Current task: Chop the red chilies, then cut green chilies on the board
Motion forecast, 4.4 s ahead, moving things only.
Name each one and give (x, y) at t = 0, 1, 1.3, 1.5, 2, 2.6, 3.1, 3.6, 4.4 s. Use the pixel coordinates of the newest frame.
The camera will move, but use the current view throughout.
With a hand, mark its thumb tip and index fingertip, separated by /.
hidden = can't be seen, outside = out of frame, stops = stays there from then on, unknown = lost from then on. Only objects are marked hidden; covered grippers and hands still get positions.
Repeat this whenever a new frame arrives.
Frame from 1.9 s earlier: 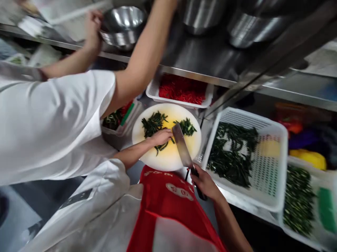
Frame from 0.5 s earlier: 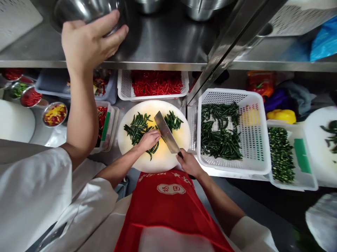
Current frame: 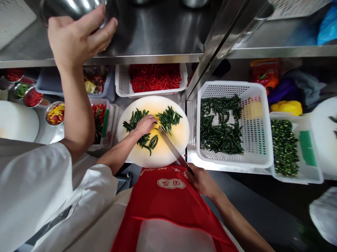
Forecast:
cleaver with black handle: (173, 148) (169, 133) (175, 135) (177, 143) (180, 139) (181, 140) (178, 138) (176, 151) (174, 150)
green chili: hidden hidden hidden (158, 136) (165, 136) (168, 130) (169, 130) (169, 136) (171, 132)
left hand: (147, 121)/(152, 115) (161, 129)/(161, 132) (158, 134)/(156, 136) (158, 138)/(156, 137) (162, 134)/(163, 136) (167, 129)/(167, 131) (163, 132)/(163, 135) (169, 135)/(167, 137) (170, 134)/(168, 136)
right hand: (187, 171)/(185, 172) (181, 151)/(181, 151) (186, 154)/(186, 155) (190, 160)/(188, 159) (191, 157)/(191, 158) (192, 161)/(191, 161) (182, 161)/(181, 163) (173, 173)/(171, 172) (167, 170)/(167, 173)

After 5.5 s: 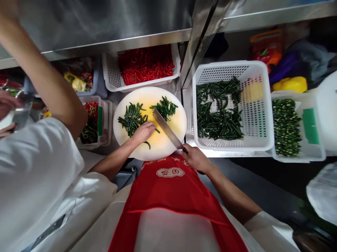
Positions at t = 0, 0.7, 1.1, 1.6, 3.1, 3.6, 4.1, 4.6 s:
cleaver with black handle: (171, 134) (166, 137) (163, 127) (164, 145) (163, 129) (181, 141) (173, 128) (167, 126)
green chili: (156, 130) (156, 125) (153, 123) hidden hidden hidden hidden hidden
green chili: (147, 144) (147, 144) (147, 144) (141, 144) (159, 138) hidden hidden hidden
green chili: hidden hidden hidden hidden hidden (142, 133) (145, 136) (155, 136)
left hand: (155, 129)/(158, 129) (154, 125)/(156, 127) (150, 124)/(151, 126) (138, 140)/(139, 139) (158, 133)/(160, 133) (143, 135)/(143, 136) (147, 138)/(146, 139) (155, 138)/(157, 135)
right hand: (182, 151)/(181, 151) (171, 158)/(173, 160) (163, 149)/(163, 150) (175, 166)/(176, 169) (181, 141)/(181, 141) (205, 145)/(209, 147) (194, 131)/(195, 132) (187, 122)/(191, 121)

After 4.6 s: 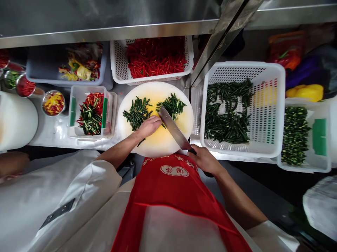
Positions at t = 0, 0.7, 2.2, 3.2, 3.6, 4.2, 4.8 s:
cleaver with black handle: (176, 132) (168, 124) (170, 133) (165, 133) (163, 136) (157, 134) (161, 141)
left hand: (160, 124)/(163, 125) (159, 123)/(160, 124) (153, 129)/(155, 130) (145, 133)/(147, 131) (150, 132)/(152, 133) (149, 132)/(151, 133) (132, 117)/(134, 115)
right hand: (188, 151)/(190, 155) (182, 141)/(182, 142) (185, 148)/(187, 150) (178, 150)/(180, 151) (180, 152)/(182, 154) (172, 150)/(172, 150) (177, 159)/(179, 162)

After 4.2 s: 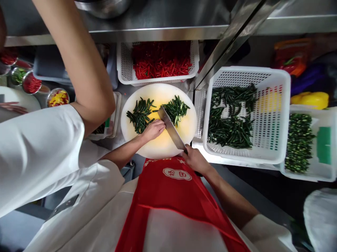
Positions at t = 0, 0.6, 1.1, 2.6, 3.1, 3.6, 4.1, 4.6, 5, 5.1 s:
cleaver with black handle: (173, 132) (176, 140) (176, 138) (174, 135) (172, 134) (172, 137) (168, 136) (169, 132) stops
green chili: hidden (154, 107) (163, 129) (158, 128) (152, 127) hidden hidden hidden hidden hidden
green chili: hidden hidden hidden hidden hidden hidden (140, 126) (156, 132) (158, 124) (158, 124)
left hand: (166, 128)/(166, 130) (154, 109)/(156, 108) (163, 133)/(165, 133) (128, 101)/(131, 98) (98, 108)/(103, 103) unknown
right hand: (185, 152)/(184, 152) (188, 162)/(189, 165) (188, 160)/(190, 163) (183, 156)/(181, 155) (183, 156)/(183, 158) (181, 156)/(183, 159) (181, 157)/(183, 160) (180, 152)/(181, 154) (180, 154)/(182, 158) (181, 155)/(183, 159)

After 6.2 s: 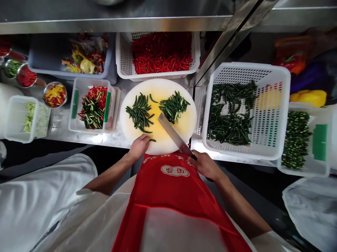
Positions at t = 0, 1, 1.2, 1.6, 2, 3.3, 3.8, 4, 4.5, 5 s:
cleaver with black handle: (175, 137) (171, 123) (175, 133) (175, 130) (174, 132) (173, 127) (171, 128) (171, 128) (165, 118) (166, 134)
green chili: (151, 140) (164, 124) hidden hidden hidden hidden hidden hidden hidden hidden
green chili: hidden hidden (152, 114) (160, 123) (161, 123) hidden hidden hidden hidden hidden
left hand: (150, 140)/(152, 140) (161, 123)/(162, 124) (153, 115)/(154, 115) (160, 124)/(163, 124) (161, 125)/(163, 125) (147, 118)/(149, 116) (159, 123)/(161, 124) (159, 123)/(160, 125) (156, 123)/(158, 124) (136, 126)/(139, 123)
right hand: (190, 157)/(191, 160) (181, 145)/(181, 147) (188, 154)/(190, 158) (186, 151)/(188, 155) (185, 152)/(187, 156) (185, 147)/(187, 151) (185, 148)/(188, 153) (186, 148)/(188, 152) (176, 138)/(176, 140) (185, 153)/(184, 156)

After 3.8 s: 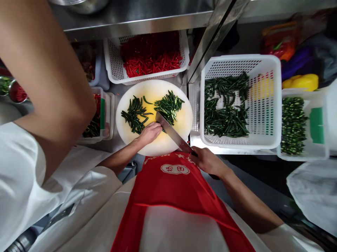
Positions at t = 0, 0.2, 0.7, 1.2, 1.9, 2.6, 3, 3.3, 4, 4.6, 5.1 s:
cleaver with black handle: (174, 135) (173, 134) (166, 125) (169, 141) (167, 129) (167, 129) (165, 126) (159, 121) (164, 126) (161, 122) (156, 114)
green chili: hidden hidden hidden (142, 131) (159, 127) (155, 123) (153, 122) (152, 122) hidden hidden hidden
green chili: hidden hidden hidden hidden hidden hidden hidden hidden (137, 108) (150, 117) (151, 117)
left hand: (161, 130)/(163, 131) (161, 130)/(162, 131) (158, 131)/(160, 131) (138, 135)/(140, 132) (155, 129)/(157, 128) (154, 125)/(156, 126) (153, 124)/(155, 125) (152, 123)/(153, 124) (133, 109)/(135, 109) (148, 117)/(150, 117) (148, 117)/(150, 118)
right hand: (190, 154)/(193, 158) (191, 154)/(193, 158) (180, 145)/(180, 146) (191, 158)/(190, 161) (183, 148)/(185, 151) (183, 147)/(185, 151) (182, 144)/(183, 147) (173, 139)/(171, 140) (180, 143)/(181, 146) (175, 139)/(174, 139) (166, 134)/(167, 135)

